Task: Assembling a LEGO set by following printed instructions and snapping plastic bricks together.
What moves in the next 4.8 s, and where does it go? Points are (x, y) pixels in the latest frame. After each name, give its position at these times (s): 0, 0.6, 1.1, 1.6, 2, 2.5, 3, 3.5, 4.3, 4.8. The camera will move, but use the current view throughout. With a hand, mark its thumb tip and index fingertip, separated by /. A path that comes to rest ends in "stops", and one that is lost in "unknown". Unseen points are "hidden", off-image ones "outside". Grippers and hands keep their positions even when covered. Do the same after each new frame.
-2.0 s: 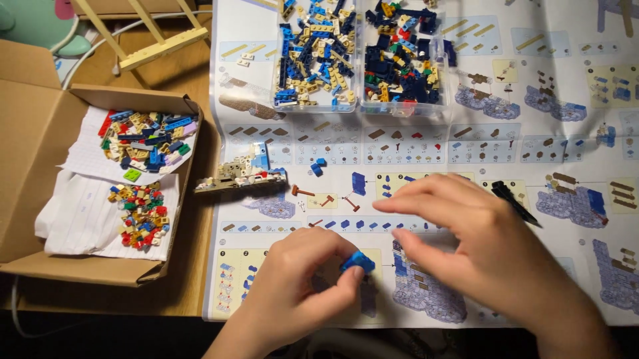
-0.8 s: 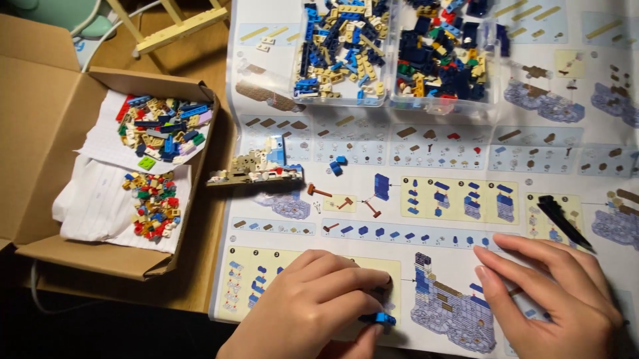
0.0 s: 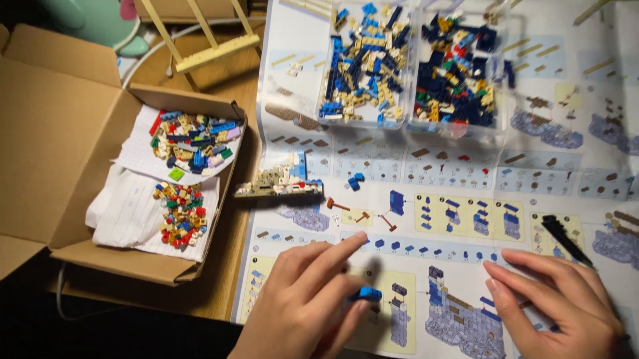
blue brick assembly: (367, 294) (377, 280) (367, 250) (368, 248) (364, 244) (363, 244) (367, 245) (357, 233) stops
thin blue plate: hidden hidden hidden hidden hidden (343, 60) (442, 195) hidden hidden (476, 217)
left hand: (364, 298)/(356, 284) (386, 278)/(378, 272) (361, 251)/(367, 250) (362, 250)/(368, 250) (359, 245)/(364, 247) (359, 247)/(363, 248) (361, 255)/(366, 248) (352, 242)/(359, 241) (350, 247)/(354, 242) (348, 247)/(354, 241)
right hand: (495, 277)/(488, 265) (515, 294)/(481, 258) (338, 59)/(338, 57) (334, 73)/(335, 64) (346, 69)/(345, 64) (352, 57)/(355, 58) (439, 204)/(451, 174) (446, 249)/(443, 212) (375, 65)/(365, 52) (470, 238)/(473, 200)

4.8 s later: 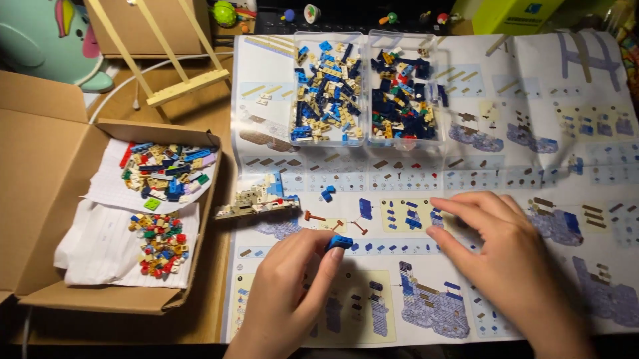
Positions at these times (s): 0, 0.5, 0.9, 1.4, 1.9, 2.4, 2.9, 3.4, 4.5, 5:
blue brick assembly: (340, 242) (381, 272) (385, 270) (381, 267) (381, 270) (384, 276) (387, 274) stops
thin blue plate: (435, 215) (404, 264) (395, 270) (392, 267) (394, 270) (395, 275) (397, 274) (399, 276) hidden hidden
left hand: (336, 253)/(339, 248) (379, 282)/(374, 276) (384, 281)/(381, 272) (382, 279)/(379, 266) (380, 279)/(379, 269) (383, 283)/(380, 274) (385, 283)/(382, 274) (387, 285)/(382, 275) (393, 283)/(381, 279) (396, 282)/(386, 282)
right hand: (433, 234)/(431, 202) (414, 269)/(409, 265) (401, 275)/(397, 273) (396, 276)/(395, 270) (399, 276)/(394, 269) (400, 281)/(395, 274) (401, 280)/(395, 271) (400, 279)/(396, 272) (402, 273)/(399, 249) (400, 277)/(398, 255)

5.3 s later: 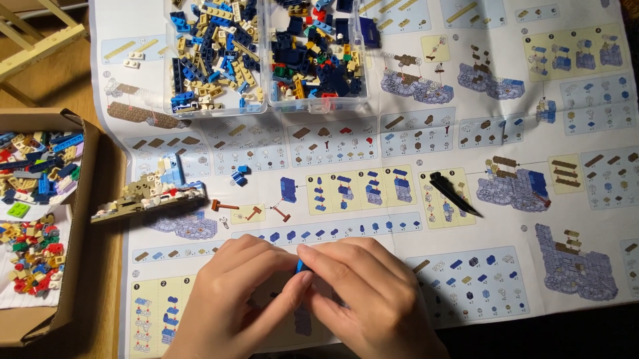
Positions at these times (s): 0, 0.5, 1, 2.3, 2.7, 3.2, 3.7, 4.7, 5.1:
blue brick assembly: (301, 265) (299, 257) (300, 261) (300, 250) (304, 254) (299, 256) (303, 267) (316, 207) (312, 204)
thin blue plate: hidden (311, 258) (313, 259) hidden hidden (310, 257) (315, 271) (318, 223) (320, 204)
left hand: (305, 279)/(302, 273) (298, 269)/(298, 260) (302, 270)/(298, 260) (299, 257)/(296, 266) (303, 261)/(303, 274) (296, 254)/(295, 271) (295, 272)/(307, 276) (313, 223)/(310, 216) (305, 208)/(306, 214)
right hand: (308, 273)/(303, 250) (321, 264)/(312, 258) (324, 261)/(314, 258) (314, 255)/(344, 274) (319, 251)/(347, 273) (317, 276)/(309, 245) (325, 285)/(330, 269) (324, 219)/(339, 213) (333, 210)/(336, 222)

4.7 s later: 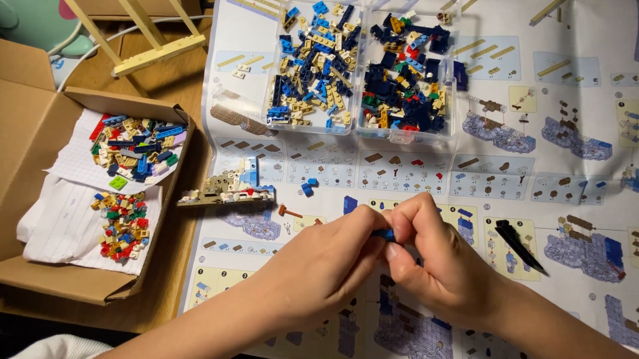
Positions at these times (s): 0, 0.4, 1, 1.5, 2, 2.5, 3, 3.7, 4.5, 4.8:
blue brick assembly: (383, 234) (377, 230) (379, 238) (383, 242) (383, 240) (385, 248) (387, 250) (370, 234) (314, 274) (316, 278)
black brick separator: (519, 246) (519, 246) (519, 246) (479, 254) (423, 242) (415, 254) (416, 256) (471, 220) (503, 251) (503, 251)
thin blue plate: (383, 247) (388, 224) (395, 231) (399, 243) (389, 237) (394, 247) (398, 253) (445, 217) (476, 239) (476, 239)
small blue brick: (307, 189) (307, 189) (307, 189) (307, 189) (307, 189) (307, 189) (307, 189) (307, 189) (305, 193) (319, 216)
left hand: (380, 250)/(375, 242) (374, 234)/(369, 239) (378, 242)/(379, 245) (384, 248)/(385, 248) (382, 243)/(378, 251) (385, 252)/(382, 261) (384, 253)/(386, 263) (371, 241)/(370, 243) (315, 286)/(321, 271) (312, 286)/(323, 278)
right hand: (390, 248)/(404, 245) (398, 240)/(396, 252) (480, 217)/(457, 211) (482, 277)/(486, 261) (427, 243)/(407, 241) (419, 251)/(400, 255) (418, 255)/(399, 262) (472, 229)/(459, 211) (307, 203)/(306, 182) (319, 227)/(319, 215)

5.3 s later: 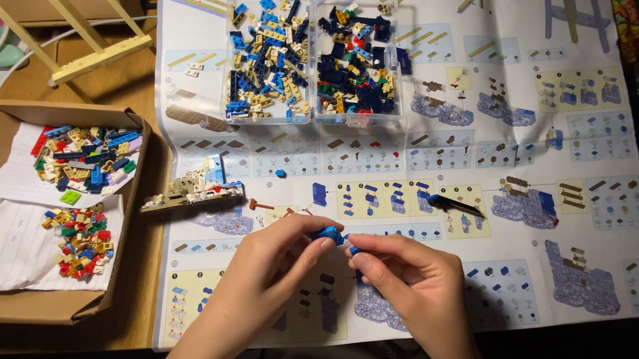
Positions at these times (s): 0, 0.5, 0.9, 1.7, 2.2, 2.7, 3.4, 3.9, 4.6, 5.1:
blue brick assembly: (329, 235) (331, 240) (328, 235) (330, 242) (323, 241) (316, 244) (317, 240) (320, 243) (325, 256) (325, 250)
black brick separator: (456, 205) (456, 205) (456, 205) (456, 205) (456, 205) (456, 205) (456, 205) (456, 205) (456, 205) (481, 206)
thin blue plate: (433, 198) (433, 198) (433, 198) (433, 198) (433, 198) (433, 198) (433, 198) (433, 198) (433, 198) (465, 195)
small blue brick: (353, 250) (384, 226) (409, 228) (344, 239) (332, 239) (330, 246) (333, 241) hidden hidden hidden
small blue brick: (281, 174) (281, 174) (281, 174) (281, 174) (281, 174) (282, 174) (351, 219) (338, 240) (336, 255) hidden
left hand: (327, 245)/(338, 232) (332, 254)/(334, 240) (327, 247)/(337, 229) (329, 253)/(334, 243) (320, 254)/(326, 244) (319, 253)/(320, 247) (321, 250)/(327, 241) (321, 254)/(322, 239) (315, 267)/(326, 252) (326, 258)/(335, 253)
right hand: (359, 262)/(352, 243) (387, 235)/(382, 220) (411, 238)/(410, 221) (350, 250)/(348, 235) (342, 252)/(339, 235) (287, 183)/(283, 167) (349, 224)/(349, 217) (341, 246)/(341, 238) (339, 260)/(339, 253) (493, 216)/(511, 183)

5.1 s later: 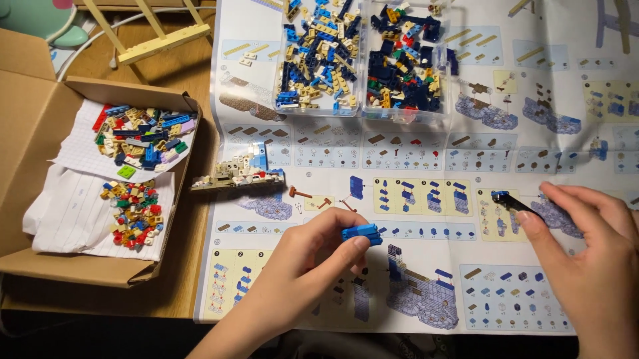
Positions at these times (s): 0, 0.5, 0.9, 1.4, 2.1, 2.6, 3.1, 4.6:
blue brick assembly: (361, 234) (361, 235) (372, 243) (348, 233) (334, 238) (333, 235) (335, 232) (369, 246)
black brick separator: (516, 205) (490, 230) (415, 254) (401, 253) (434, 224) (505, 202) stops
thin blue plate: (500, 193) (480, 221) (388, 252) (386, 254) (372, 244) (372, 247) (375, 241) (387, 247)
left hand: (363, 241)/(370, 239) (365, 235)/(367, 245) (375, 243)/(376, 252) (365, 242)/(357, 244) (360, 237)/(339, 242) (360, 236)/(336, 242) (360, 236)/(340, 237) (369, 258)/(364, 248)
right hand: (526, 217)/(547, 185) (489, 251)/(486, 232) (423, 256)/(401, 255) (409, 242)/(396, 248) (441, 226)/(438, 220) (526, 193)/(518, 179) (380, 241)/(376, 234) (385, 261)/(382, 242)

